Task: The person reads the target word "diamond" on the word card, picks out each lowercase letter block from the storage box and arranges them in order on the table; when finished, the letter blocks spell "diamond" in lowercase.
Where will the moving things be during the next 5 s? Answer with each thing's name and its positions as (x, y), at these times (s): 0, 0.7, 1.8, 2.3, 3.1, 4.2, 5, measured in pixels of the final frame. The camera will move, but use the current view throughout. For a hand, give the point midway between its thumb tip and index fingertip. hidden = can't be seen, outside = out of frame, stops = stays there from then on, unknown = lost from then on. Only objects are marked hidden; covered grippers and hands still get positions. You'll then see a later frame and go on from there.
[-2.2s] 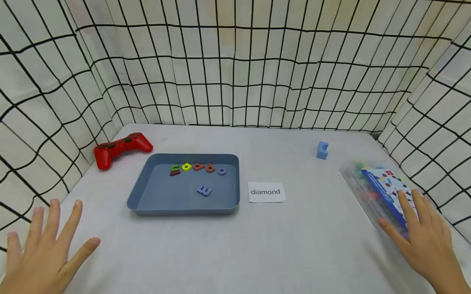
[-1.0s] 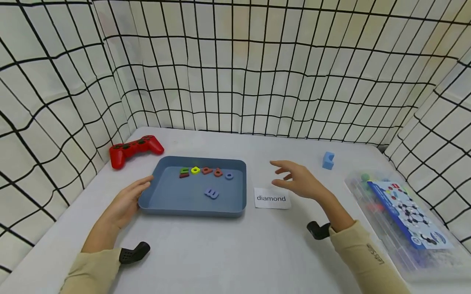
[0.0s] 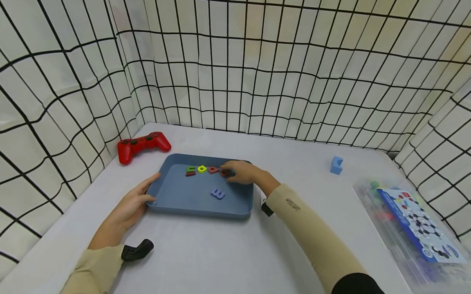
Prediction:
reddish-brown letter d: (224, 173) (224, 176) (266, 216) (263, 226) (260, 242) stops
right hand: (215, 174) (213, 181) (255, 219) (253, 240) (244, 230) (195, 174) (181, 176)

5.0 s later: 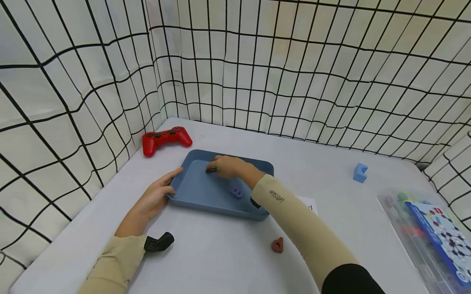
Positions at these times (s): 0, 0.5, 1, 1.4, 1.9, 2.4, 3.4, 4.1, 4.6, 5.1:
dark red letter i: (210, 171) (209, 171) (213, 174) (212, 176) (214, 176) (248, 183) (293, 242) (288, 242) (285, 243) (285, 245)
right hand: (202, 173) (200, 174) (202, 178) (200, 181) (204, 183) (236, 187) (284, 243) unknown

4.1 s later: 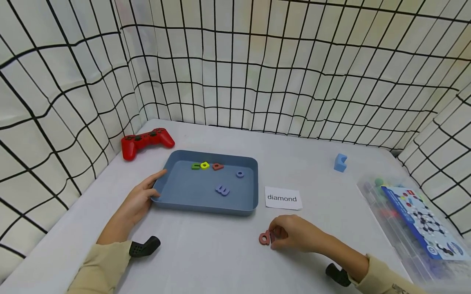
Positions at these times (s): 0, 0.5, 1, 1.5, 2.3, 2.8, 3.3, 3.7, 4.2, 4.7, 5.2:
yellow letter a: (205, 165) (205, 165) (205, 165) (205, 165) (205, 165) (203, 166) (207, 170) (207, 170) (207, 165) (232, 172) (277, 207)

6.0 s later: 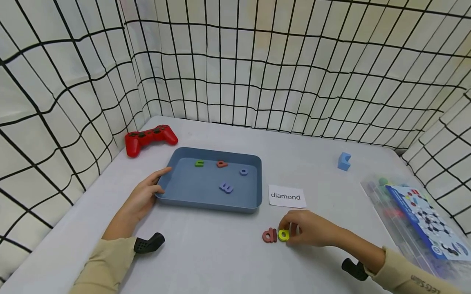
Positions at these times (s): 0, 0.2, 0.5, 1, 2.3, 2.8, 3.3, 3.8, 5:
purple letter m: (226, 188) (226, 188) (226, 188) (226, 188) (226, 188) (226, 189) (231, 188) (251, 188) (303, 228)
right hand: (273, 236) (272, 237) (272, 237) (272, 238) (220, 189) (216, 190) (217, 189) (240, 188) (288, 230)

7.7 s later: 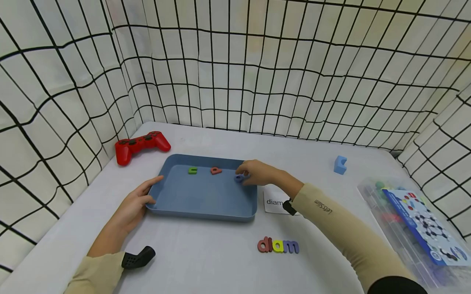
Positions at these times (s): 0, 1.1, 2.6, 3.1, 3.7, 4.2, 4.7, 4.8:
purple letter o: (239, 177) (238, 177) (310, 238) (307, 242) (305, 244) stops
right hand: (231, 179) (226, 182) (295, 243) (292, 246) (292, 246) (290, 246) (278, 222) (271, 215)

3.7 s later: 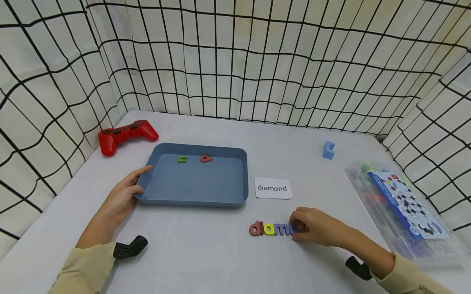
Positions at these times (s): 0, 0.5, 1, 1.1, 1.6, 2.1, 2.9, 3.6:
right hand: (282, 232) (281, 232) (269, 210) (262, 203) (223, 168) (191, 152) (174, 160) (169, 168)

